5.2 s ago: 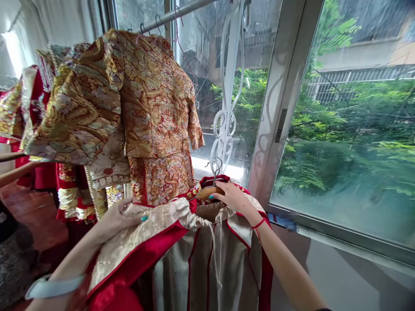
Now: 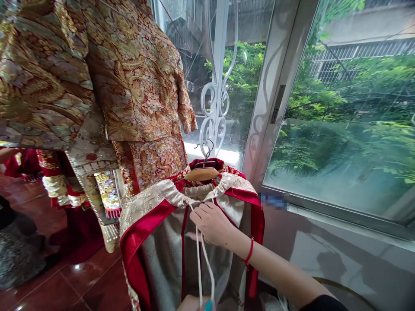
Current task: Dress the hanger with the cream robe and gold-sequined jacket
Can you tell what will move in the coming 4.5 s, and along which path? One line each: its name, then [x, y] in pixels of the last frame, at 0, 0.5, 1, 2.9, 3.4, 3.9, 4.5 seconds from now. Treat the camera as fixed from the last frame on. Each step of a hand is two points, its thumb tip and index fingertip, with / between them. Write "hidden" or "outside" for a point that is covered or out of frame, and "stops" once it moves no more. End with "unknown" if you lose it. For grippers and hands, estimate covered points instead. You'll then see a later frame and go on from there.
cream robe with red trim and drawstring: [191, 242] [195, 246] [197, 249] [198, 247] [197, 248] [202, 246] [202, 249]
right hand: [189, 231]/[194, 222] [192, 223]/[197, 224] [199, 227]/[201, 225] [225, 208]/[222, 212] [266, 201]/[269, 203] [271, 198]/[276, 193] [217, 205]/[214, 212]

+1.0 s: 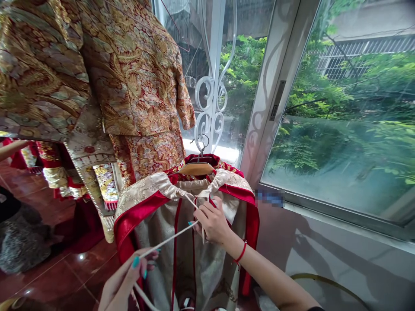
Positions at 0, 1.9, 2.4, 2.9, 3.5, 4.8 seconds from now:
right hand: [191, 220]/[194, 218] [216, 202]/[214, 206] [259, 197]/[262, 199] [264, 194]/[270, 189] [210, 199]/[207, 206] [189, 193]/[188, 196]

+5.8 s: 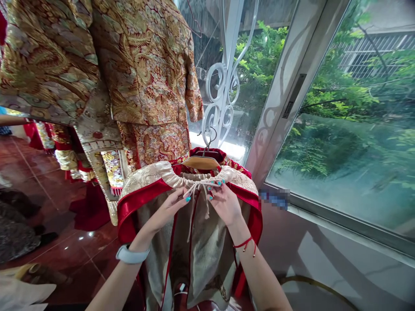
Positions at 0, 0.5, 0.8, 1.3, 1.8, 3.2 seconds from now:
left hand: [188, 198]/[187, 201] [184, 203]/[180, 203] [183, 198]/[179, 202] [179, 196]/[176, 201] [173, 208]/[176, 204] [146, 214]/[131, 189]
right hand: [221, 182]/[216, 186] [225, 184]/[223, 188] [228, 186]/[230, 194] [236, 192]/[235, 198] [232, 201]/[232, 204] [248, 186]/[245, 169]

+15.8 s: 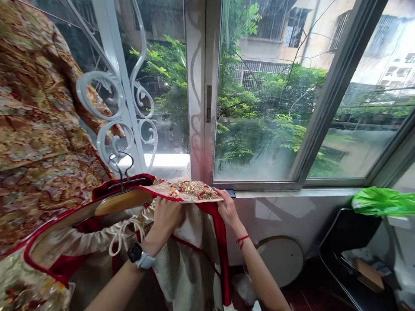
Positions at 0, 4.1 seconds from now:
gold-sequined jacket: [175, 192] [143, 259]
left hand: [178, 204]/[183, 204] [139, 282]/[149, 270]
right hand: [217, 200]/[212, 193] [188, 201]/[183, 189]

